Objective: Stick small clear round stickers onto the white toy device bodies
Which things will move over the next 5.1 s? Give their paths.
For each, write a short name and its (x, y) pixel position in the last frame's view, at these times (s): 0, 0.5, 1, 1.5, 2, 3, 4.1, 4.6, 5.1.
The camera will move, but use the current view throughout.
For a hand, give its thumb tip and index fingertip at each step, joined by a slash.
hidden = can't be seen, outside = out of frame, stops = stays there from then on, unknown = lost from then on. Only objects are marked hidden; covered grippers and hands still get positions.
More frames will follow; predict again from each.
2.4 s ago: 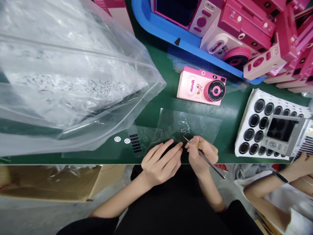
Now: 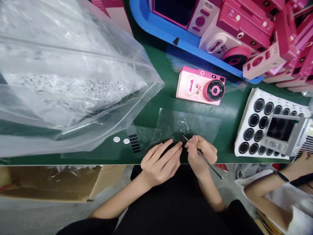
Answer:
left hand: (177, 153)/(183, 149) (178, 150)/(184, 143) stops

